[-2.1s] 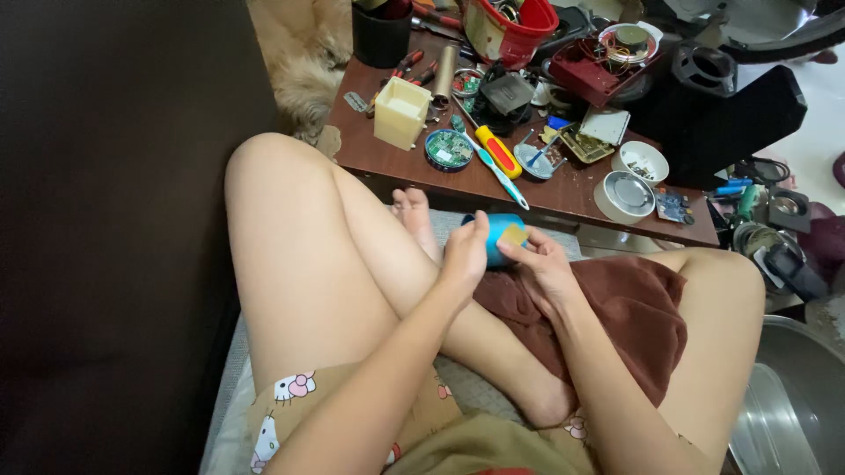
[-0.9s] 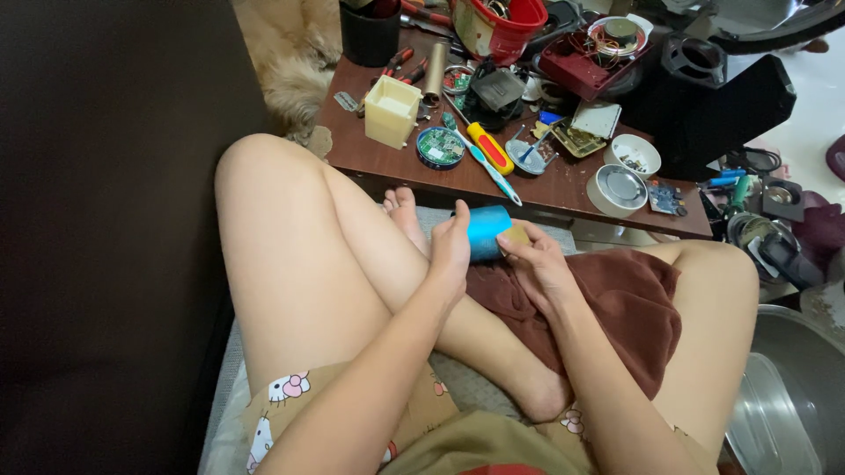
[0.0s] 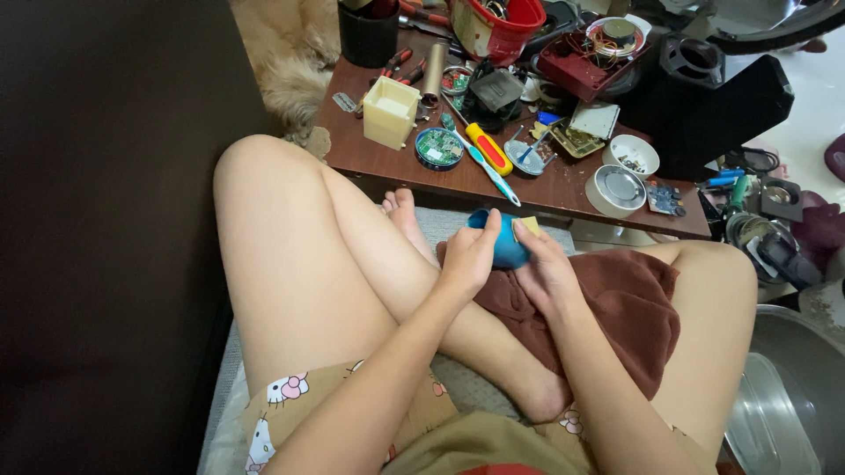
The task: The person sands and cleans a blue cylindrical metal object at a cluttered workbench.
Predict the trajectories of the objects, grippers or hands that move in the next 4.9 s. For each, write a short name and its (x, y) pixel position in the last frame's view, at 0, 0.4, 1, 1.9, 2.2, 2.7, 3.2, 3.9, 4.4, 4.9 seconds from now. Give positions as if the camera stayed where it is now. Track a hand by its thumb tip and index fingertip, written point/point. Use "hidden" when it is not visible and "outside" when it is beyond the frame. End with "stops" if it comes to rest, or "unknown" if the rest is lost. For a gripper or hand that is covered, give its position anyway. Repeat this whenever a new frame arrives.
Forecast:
blue metal cylinder: (506, 241) (507, 239) (495, 234) (493, 241) (492, 242) (487, 204) (485, 229) (483, 248) stops
small yellow sandpaper piece: (528, 226) (531, 226) (515, 236) (516, 235) (516, 235) (497, 219) (501, 228) (505, 245) stops
left hand: (495, 212)/(492, 253) (509, 231)/(499, 248) (487, 255)/(468, 249) (348, 191)/(355, 180) (347, 188)/(358, 180) (455, 194)/(434, 200) (396, 243)/(397, 232) (298, 213)/(304, 197) (332, 191)/(329, 174) (307, 207)/(321, 190)
right hand: (520, 227)/(512, 221) (523, 224)/(512, 221) (511, 235)/(500, 232) (511, 232)/(498, 228) (511, 232)/(497, 227) (492, 216)/(490, 201) (495, 224)/(488, 220) (500, 240)/(489, 233) stops

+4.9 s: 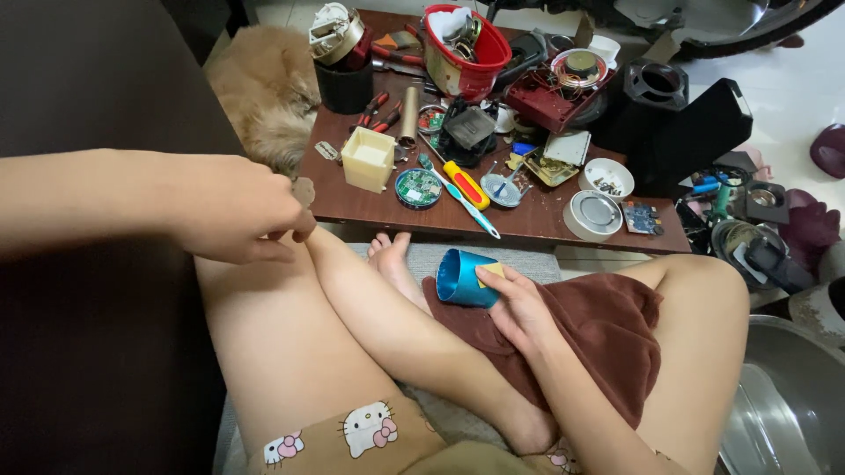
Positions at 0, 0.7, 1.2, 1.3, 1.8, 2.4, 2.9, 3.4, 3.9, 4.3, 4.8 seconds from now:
blue metal cylinder: (469, 278) (407, 260) (445, 260) (444, 259) (428, 242) (451, 281) (450, 280) (432, 271) (406, 253) (409, 256) (408, 261)
small yellow sandpaper piece: (490, 273) (428, 258) (466, 259) (466, 257) (447, 246) (464, 272) (466, 271) (451, 256) (422, 269) (433, 257) (430, 264)
left hand: (283, 263)/(297, 243) (361, 278)/(357, 265) (309, 265)/(301, 255) (314, 271)/(307, 254) (388, 231)/(369, 239) (333, 266)/(325, 253) (316, 270)/(307, 263) (355, 267)/(344, 256) (392, 241)/(375, 246) (380, 266)/(380, 249) (383, 269)/(375, 255)
right hand: (483, 271)/(476, 261) (416, 261)/(412, 243) (456, 257)/(451, 243) (456, 255)/(450, 240) (435, 244)/(430, 225) (455, 272)/(448, 264) (455, 271)/(451, 263) (443, 256)/(433, 250) (409, 271)/(405, 246) (427, 251)/(415, 245) (423, 259)/(416, 248)

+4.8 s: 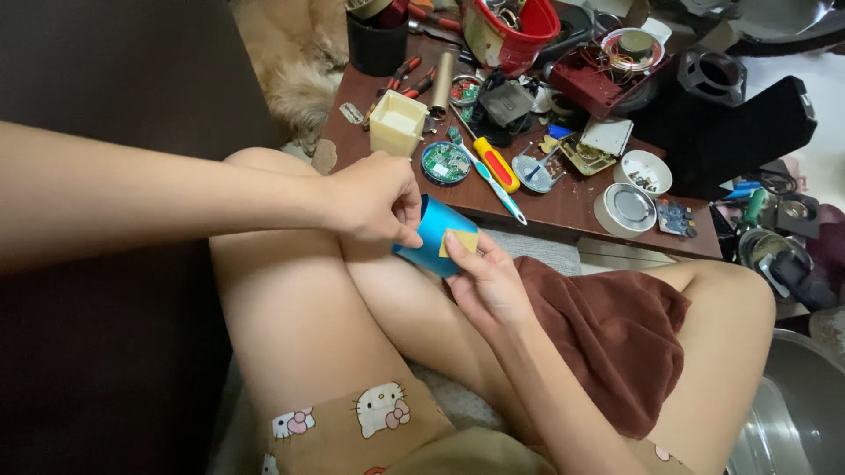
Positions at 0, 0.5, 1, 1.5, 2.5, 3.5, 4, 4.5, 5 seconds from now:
blue metal cylinder: (437, 237) (443, 234) (449, 237) (461, 231) (453, 237) (502, 250) (508, 260) (518, 258) (502, 252)
small yellow sandpaper piece: (459, 243) (468, 240) (470, 235) (492, 231) (481, 229) (534, 243) (541, 242) (543, 243) (520, 254)
left hand: (412, 244)/(404, 229) (412, 244)/(406, 233) (420, 259)/(415, 249) (389, 236)/(397, 230) (438, 236)/(426, 231) (495, 242)/(475, 253) (498, 252)/(494, 265) (516, 265)/(517, 272) (494, 228)/(499, 246)
right hand: (453, 237)/(446, 226) (462, 231)/(446, 219) (465, 228)/(453, 218) (487, 223)/(475, 212) (476, 223)/(468, 214) (525, 239)/(511, 238) (535, 237)/(526, 247) (537, 238)/(526, 235) (509, 259)/(520, 238)

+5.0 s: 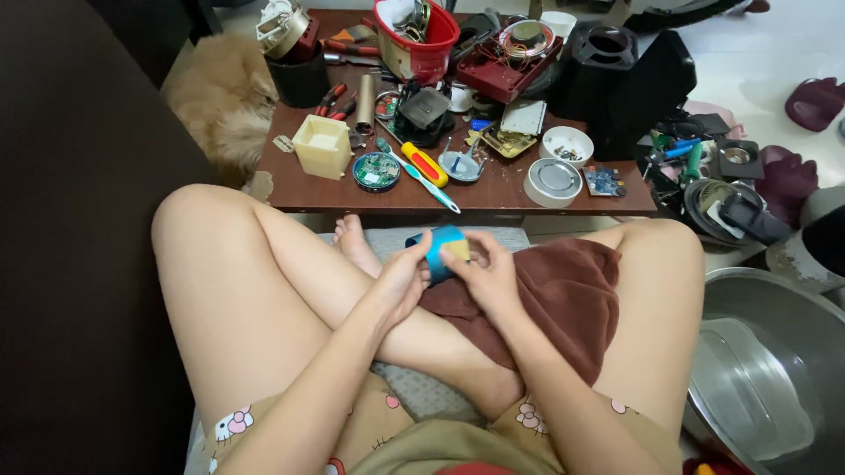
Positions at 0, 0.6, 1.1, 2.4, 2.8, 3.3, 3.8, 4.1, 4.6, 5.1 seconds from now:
small yellow sandpaper piece: (456, 251) (434, 241) (432, 242) (446, 243) (439, 246) (439, 248) (453, 243) (456, 238) (469, 248) (467, 240)
left hand: (427, 232)/(438, 248) (403, 220)/(436, 235) (404, 221)/(440, 236) (409, 221)/(440, 238) (409, 221)/(442, 235) (409, 221)/(442, 237) (428, 227)/(446, 238) (453, 253)/(451, 259) (458, 276)/(449, 272) (438, 249)/(446, 249)
right hand: (445, 258)/(454, 236) (434, 261)/(438, 243) (436, 259)/(439, 244) (449, 257)/(451, 246) (441, 262)/(443, 250) (441, 260)/(444, 254) (448, 255)/(457, 247) (462, 243)/(462, 238) (470, 247)/(471, 230) (466, 240)/(459, 239)

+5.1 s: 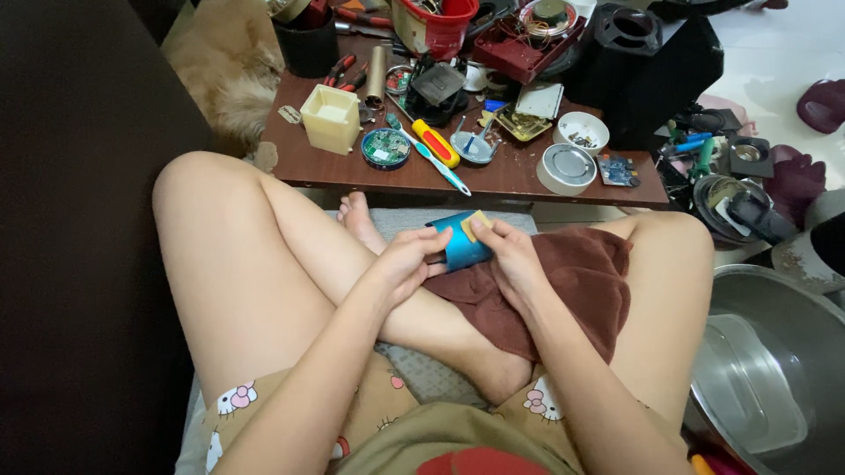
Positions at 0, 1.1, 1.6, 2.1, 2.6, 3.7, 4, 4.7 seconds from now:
small yellow sandpaper piece: (477, 226) (466, 259) (466, 252) (477, 238) (467, 257) (474, 244) (476, 244) (482, 229)
left hand: (447, 233)/(455, 234) (445, 233)/(456, 237) (448, 234)/(459, 234) (469, 267)/(474, 256) (442, 228)/(449, 235) (449, 240)/(446, 244) (450, 241)/(448, 244) (447, 237)/(446, 235)
right hand: (476, 225)/(468, 224) (467, 254)/(464, 231) (468, 246)/(463, 234) (480, 233)/(472, 228) (470, 252)/(466, 243) (476, 240)/(472, 231) (479, 238)/(473, 229) (487, 223)/(471, 228)

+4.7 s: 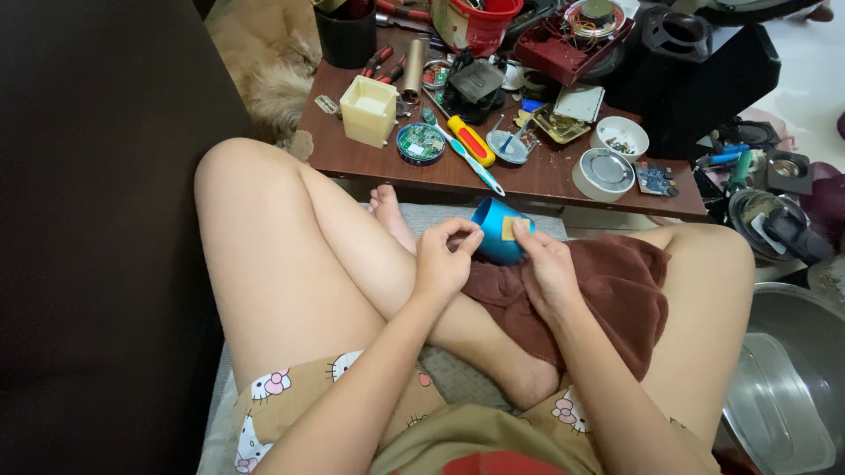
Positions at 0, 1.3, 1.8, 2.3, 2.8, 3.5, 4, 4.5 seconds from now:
small yellow sandpaper piece: (515, 228) (509, 231) (500, 247) (507, 237) (516, 230) (497, 255) (496, 251) (496, 249)
left hand: (480, 234)/(478, 233) (482, 235)/(477, 233) (476, 217)/(480, 216) (479, 224)/(482, 224) stops
right hand: (522, 223)/(503, 226) (518, 228)/(507, 226) (506, 243)/(501, 226) (513, 234)/(497, 231) (521, 227)/(506, 226) (499, 253)/(496, 235) stops

